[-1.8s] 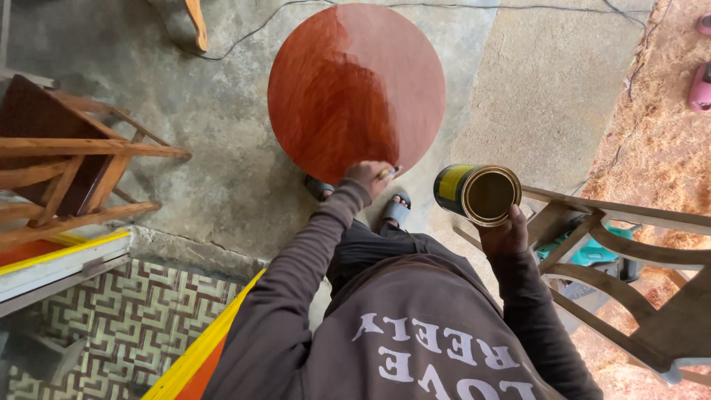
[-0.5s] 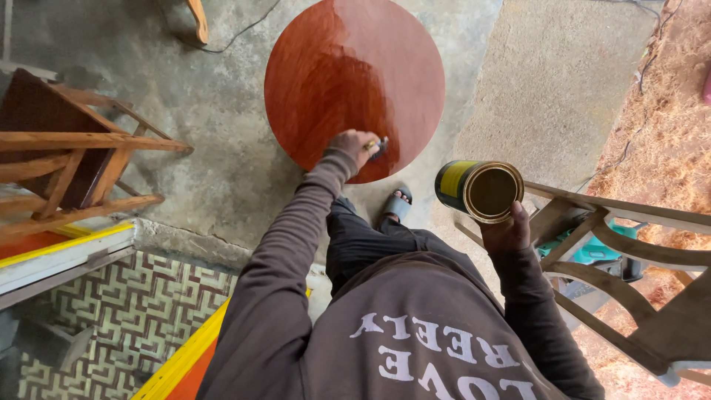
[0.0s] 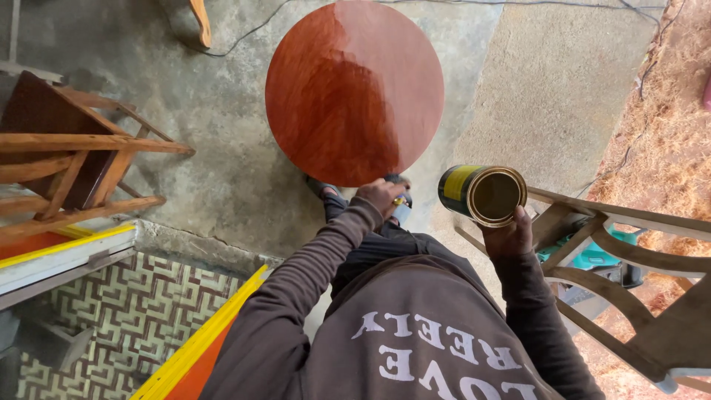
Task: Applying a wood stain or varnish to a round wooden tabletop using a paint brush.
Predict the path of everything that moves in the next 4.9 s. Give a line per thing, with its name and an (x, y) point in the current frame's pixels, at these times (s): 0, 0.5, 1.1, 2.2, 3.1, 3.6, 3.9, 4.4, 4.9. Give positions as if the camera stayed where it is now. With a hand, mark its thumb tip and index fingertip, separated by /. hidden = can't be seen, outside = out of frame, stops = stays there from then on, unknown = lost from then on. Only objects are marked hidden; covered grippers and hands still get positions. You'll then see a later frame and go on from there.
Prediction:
paint brush with blue and yellow handle: (400, 200) (392, 128) (407, 182) (284, 145) (279, 109) (275, 77) (267, 142) (259, 42) (281, 126)
open green and yellow varnish can: (482, 193) (489, 195) (492, 191) (461, 181) (385, 187) (383, 191) (379, 181) (374, 187) (373, 186)
left hand: (397, 199)/(404, 185) (391, 129)/(391, 125) (410, 185)/(407, 180) (286, 149)/(280, 142) (279, 107)/(282, 101) (275, 89)/(277, 77) (264, 148)/(268, 141) (256, 49)/(259, 38) (278, 131)/(282, 124)
right hand: (520, 209)/(494, 183) (529, 212)/(504, 184) (531, 206)/(508, 180) (497, 194)/(474, 170) (403, 209)/(408, 184) (398, 214)/(404, 190) (394, 203)/(401, 180) (389, 209)/(397, 185) (386, 210)/(396, 186)

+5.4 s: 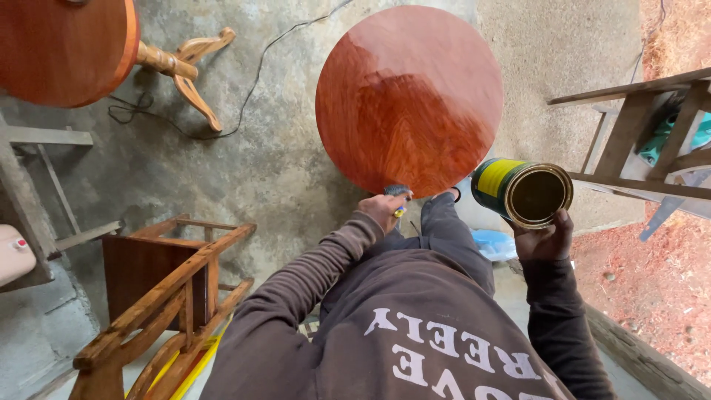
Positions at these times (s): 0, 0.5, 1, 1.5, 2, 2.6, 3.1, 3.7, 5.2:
paint brush with blue and yellow handle: (398, 200) (376, 128) (419, 184) (390, 124) (450, 206) (411, 88) (486, 187) (445, 100) (474, 103)
open green and yellow varnish can: (523, 191) (526, 196) (532, 199) (531, 198) (542, 196) (563, 206) (583, 192) (614, 175) (663, 124)
left hand: (401, 208)/(403, 199) (380, 126)/(378, 121) (425, 193)/(429, 187) (391, 132)/(392, 118) (451, 213)/(454, 202) (413, 93)/(409, 87) (491, 200)/(495, 188) (445, 105)/(446, 93) (479, 97)/(473, 94)
right hand: (563, 211)/(542, 181) (565, 215)/(546, 186) (570, 220)/(552, 189) (571, 217)/(550, 188) (583, 216)/(560, 184) (605, 229)/(582, 199) (630, 211)/(603, 181) (668, 192)/(636, 164) outside/(683, 107)

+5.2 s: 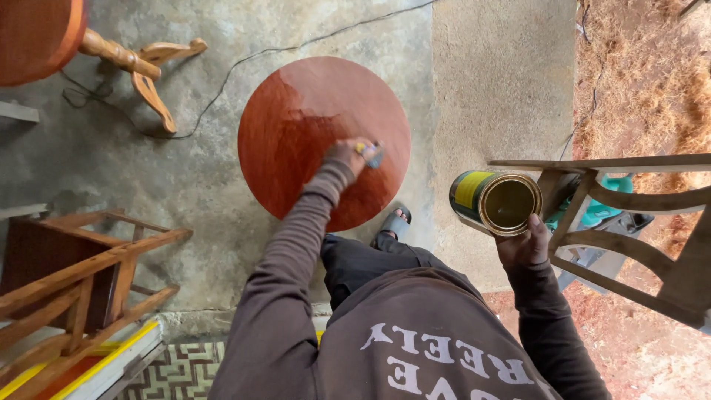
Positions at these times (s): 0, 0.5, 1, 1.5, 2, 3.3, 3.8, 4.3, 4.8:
paint brush with blue and yellow handle: (369, 152) (372, 153) (369, 153) (333, 107) (374, 148) (380, 122) (401, 199) (408, 169) (400, 212)
open green and yellow varnish can: (497, 202) (503, 202) (504, 183) (507, 116) (489, 54) outside outside (380, 36) (386, 68)
left hand: (372, 148)/(370, 144) (382, 161)/(381, 152) (370, 149)/(367, 144) (334, 112)/(333, 102) (383, 144)/(378, 148) (380, 120)/(374, 125) (400, 195)/(394, 202) (409, 163)/(403, 167) (407, 207)/(398, 213)
right hand: (535, 217)/(516, 190) (542, 212)/(520, 188) (544, 191)/(520, 169) (550, 108)/(517, 104) (531, 37)/(495, 41) outside outside outside/(359, 32) (395, 28)/(364, 59)

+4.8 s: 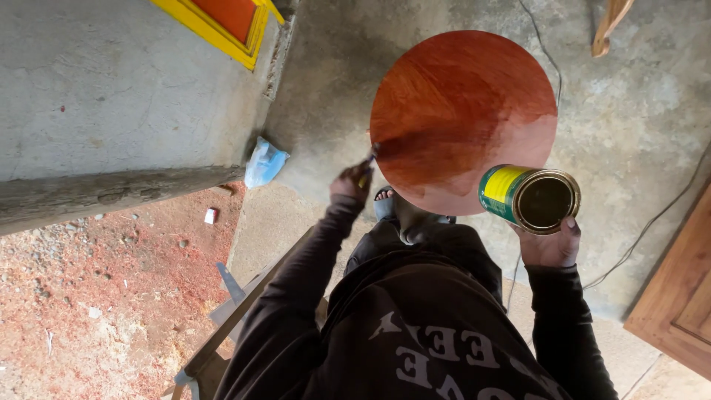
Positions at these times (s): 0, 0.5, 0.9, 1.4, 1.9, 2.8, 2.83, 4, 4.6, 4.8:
paint brush with blue and yellow handle: (369, 163) (369, 165) (368, 139) (414, 204) (407, 194) (433, 212) (448, 218) (450, 260) (520, 313) (506, 296)
open green and yellow varnish can: (531, 199) (523, 191) (549, 189) (576, 177) (590, 177) (585, 186) (586, 186) (526, 222) (490, 247) (485, 252)
left hand: (372, 172)/(369, 162) (373, 165)/(370, 159) (369, 144)/(367, 136) (414, 211)/(414, 197) (416, 202)/(409, 192) (446, 221)/(439, 214) (458, 227)/(450, 219) (453, 267)/(446, 256) (529, 320)/(521, 307) (517, 303)/(507, 290)
right hand: (571, 218)/(546, 183) (565, 209)/(541, 177) (598, 201)/(564, 172) (625, 184)/(588, 161) (644, 179)/(601, 159) (637, 187)/(595, 166) (637, 187)/(595, 167) (561, 231)/(549, 191) (524, 257)/(508, 210) (518, 262)/(504, 212)

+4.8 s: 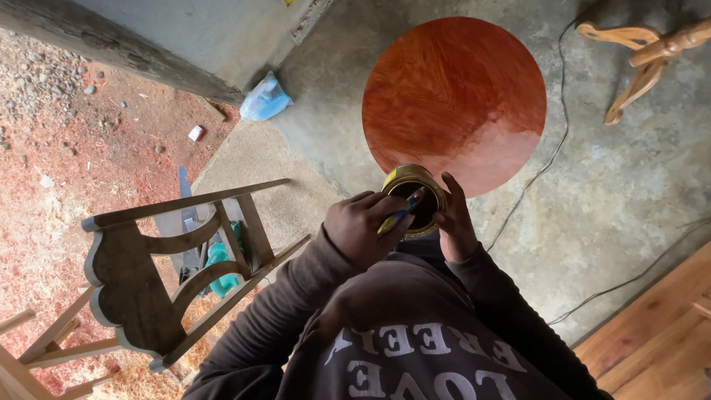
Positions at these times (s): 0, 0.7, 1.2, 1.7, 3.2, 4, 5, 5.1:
paint brush with blue and yellow handle: (402, 211) (400, 210) (411, 205) (419, 205) (425, 204) (458, 201) (393, 183) (398, 184)
open green and yellow varnish can: (413, 201) (403, 207) (404, 213) (407, 213) (480, 190) (508, 188) (529, 177) (540, 173)
left hand: (409, 220)/(405, 206) (404, 211)/(398, 198) (408, 213)/(410, 200) (416, 213)/(419, 199) (396, 210)/(407, 205) (431, 203)/(438, 199) (382, 190)/(385, 184) (392, 185)/(392, 181)
right hand: (436, 215)/(445, 174) (423, 222)/(431, 179) (424, 221)/(423, 183) (427, 220)/(425, 181) (513, 191)/(495, 158) (542, 192)/(517, 160) (566, 184)/(544, 153) (577, 181)/(556, 154)

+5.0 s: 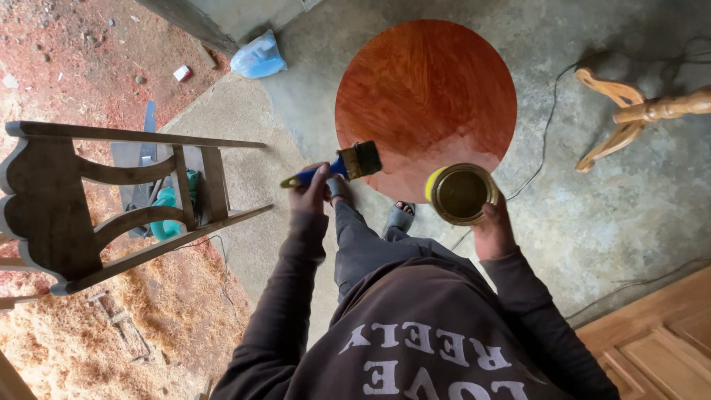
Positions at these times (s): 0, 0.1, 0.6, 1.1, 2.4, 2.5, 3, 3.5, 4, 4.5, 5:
paint brush with blue and yellow handle: (337, 167) (343, 169) (357, 158) (392, 172) (408, 180) (385, 166) (409, 202) (353, 175) (396, 202) (348, 101) (397, 154)
open green and yellow varnish can: (461, 193) (473, 192) (486, 194) (488, 194) (523, 205) (522, 206) (522, 202) (519, 199) (513, 190) stops
left hand: (323, 170)/(329, 166) (336, 168)/(339, 165) (358, 154)/(353, 155) (394, 174)/(396, 163) (412, 180)/(413, 175) (388, 168)/(386, 162) (417, 212)/(416, 189) (353, 178)/(350, 171) (398, 209)/(400, 194) (357, 101)/(351, 101) (399, 154)/(400, 146)
right hand: (488, 207)/(482, 175) (500, 207)/(494, 178) (514, 212)/(508, 182) (516, 211)/(508, 182) (554, 226)/(541, 199) (552, 226)/(539, 201) (554, 222)/(540, 197) (551, 217)/(537, 192) (545, 208)/(529, 183) (545, 204)/(530, 180) (542, 202)/(529, 178)

